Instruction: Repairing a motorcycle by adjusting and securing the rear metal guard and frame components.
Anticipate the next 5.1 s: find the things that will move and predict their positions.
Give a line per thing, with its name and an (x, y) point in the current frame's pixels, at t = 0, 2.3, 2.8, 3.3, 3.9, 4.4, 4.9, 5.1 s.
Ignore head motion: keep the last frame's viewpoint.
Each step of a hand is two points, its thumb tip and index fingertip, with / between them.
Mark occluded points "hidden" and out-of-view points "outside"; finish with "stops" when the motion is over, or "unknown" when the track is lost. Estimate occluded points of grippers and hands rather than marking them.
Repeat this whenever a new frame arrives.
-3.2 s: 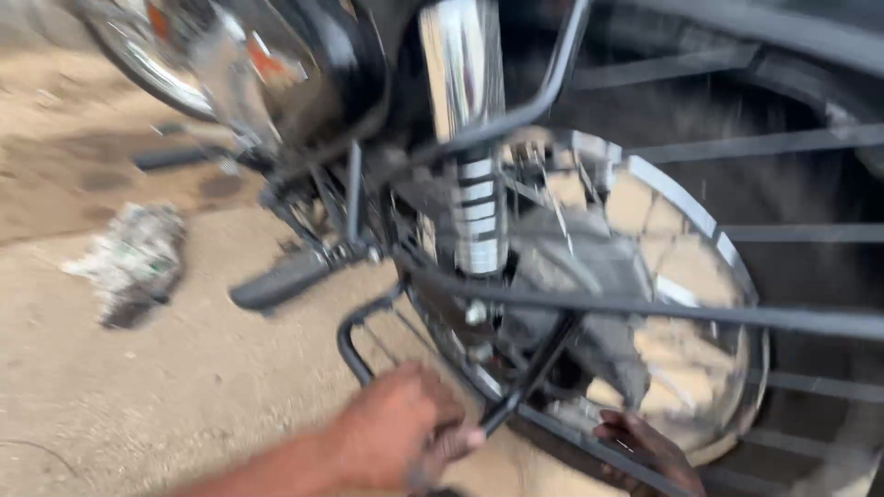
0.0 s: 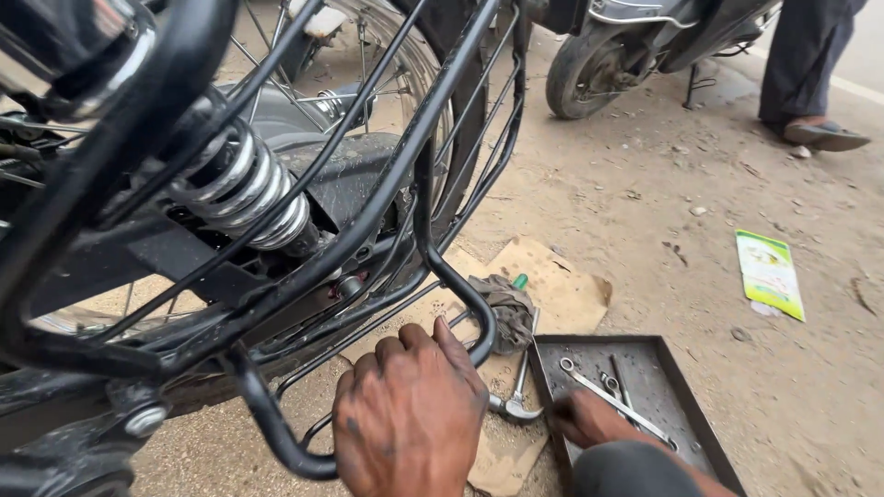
left hand: (443, 335)/(416, 360) (386, 340)/(359, 377) (380, 322)/(367, 330) (24, 340)/(34, 307) (120, 275)/(132, 274) (133, 281)/(145, 280) (137, 281)/(155, 279) (139, 285)/(159, 281)

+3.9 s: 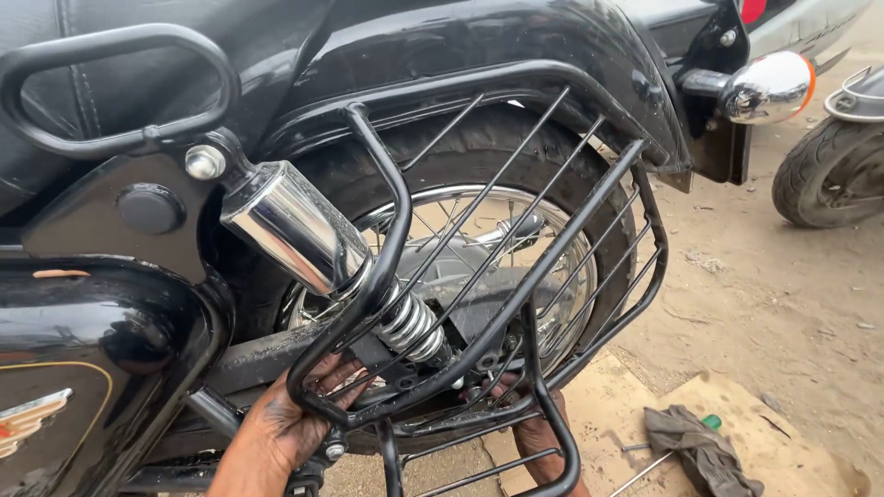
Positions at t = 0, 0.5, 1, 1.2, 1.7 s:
left hand: (331, 356)/(338, 353) (338, 356)/(345, 354) (340, 357)/(351, 354) stops
right hand: (497, 389)/(498, 381) (491, 383)/(491, 372) (493, 377)/(493, 365) (502, 374)/(500, 363) (496, 368)/(497, 354)

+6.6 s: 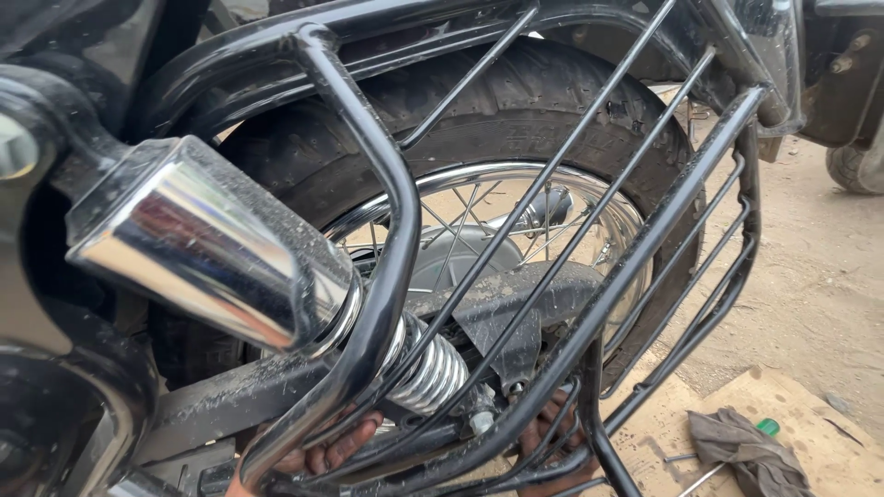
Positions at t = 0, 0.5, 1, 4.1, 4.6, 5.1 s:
left hand: (300, 414)/(331, 404) (299, 416)/(316, 411) (196, 471)/(287, 460) unknown

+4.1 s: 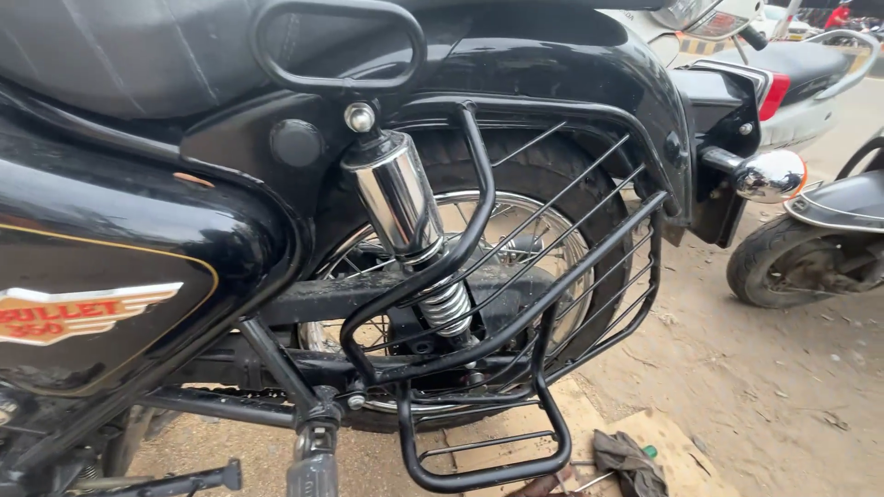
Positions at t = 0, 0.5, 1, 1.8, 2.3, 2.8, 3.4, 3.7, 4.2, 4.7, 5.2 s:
orange T-handle wrench: hidden hidden hidden (546, 435) (552, 437) (564, 405) (565, 433) (571, 411) (563, 432) (574, 422) (584, 442)

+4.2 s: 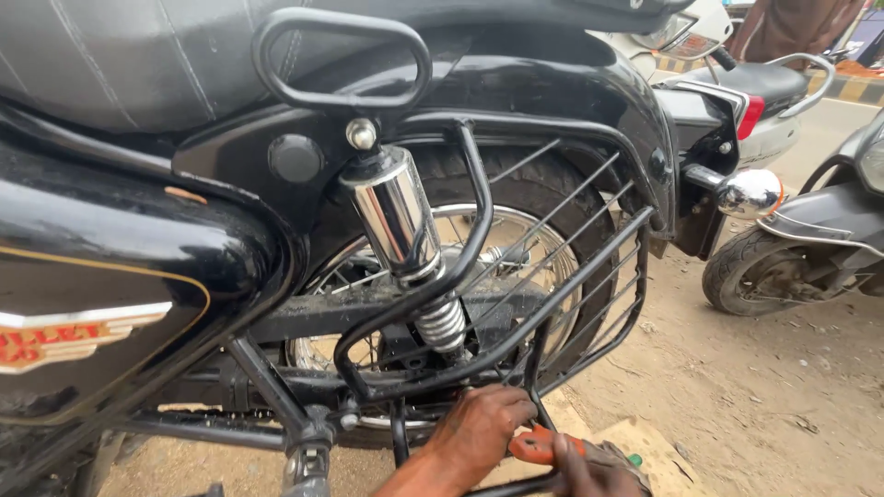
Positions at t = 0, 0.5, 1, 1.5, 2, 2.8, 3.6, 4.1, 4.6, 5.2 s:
orange T-handle wrench: (544, 446) (555, 435) (563, 455) (586, 427) (585, 446) (584, 448) (585, 447) (583, 453) (578, 455) (565, 454)
left hand: (519, 422)/(535, 414) (517, 424)/(491, 384) (510, 437)/(489, 352) (525, 421)/(495, 340) (512, 412)/(496, 343) (517, 415)/(497, 344) (516, 425)/(498, 353) (530, 417)/(487, 344) (521, 411)/(496, 353) (542, 426)/(567, 408)
right hand: (575, 422)/(550, 433) (598, 414)/(571, 452) (601, 439)/(590, 436) (584, 407)/(594, 452) (589, 463)/(617, 430) (588, 468)/(634, 436) (588, 439)/(581, 473) (588, 442)/(582, 461) (594, 442)/(602, 439) (581, 444)/(561, 482)

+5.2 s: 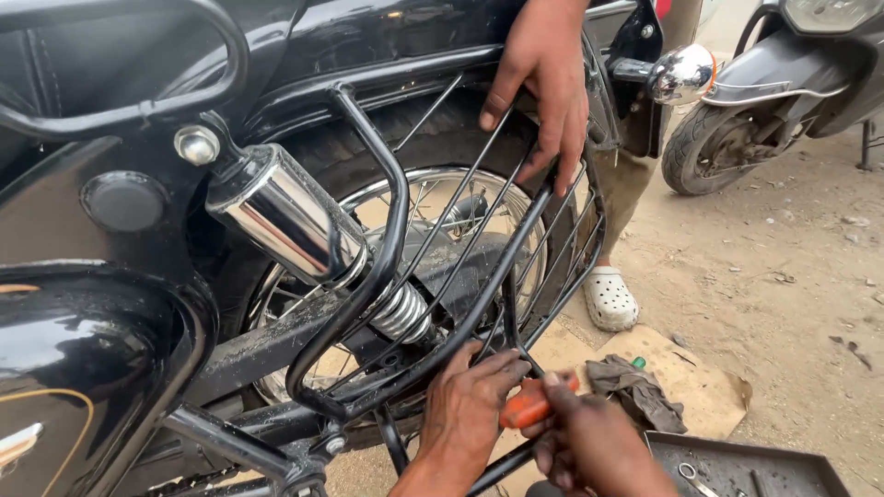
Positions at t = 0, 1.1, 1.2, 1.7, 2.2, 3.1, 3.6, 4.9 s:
orange T-handle wrench: (536, 400) (528, 390) (534, 390) (534, 405) (542, 401) (534, 394) (532, 394) (543, 441)
right hand: (550, 385)/(542, 424) (530, 388)/(551, 405) (539, 364)/(550, 408) (525, 428)/(562, 388) (559, 387)/(551, 440) (526, 411)/(558, 395) (521, 411)/(558, 387) (542, 470)/(524, 421)

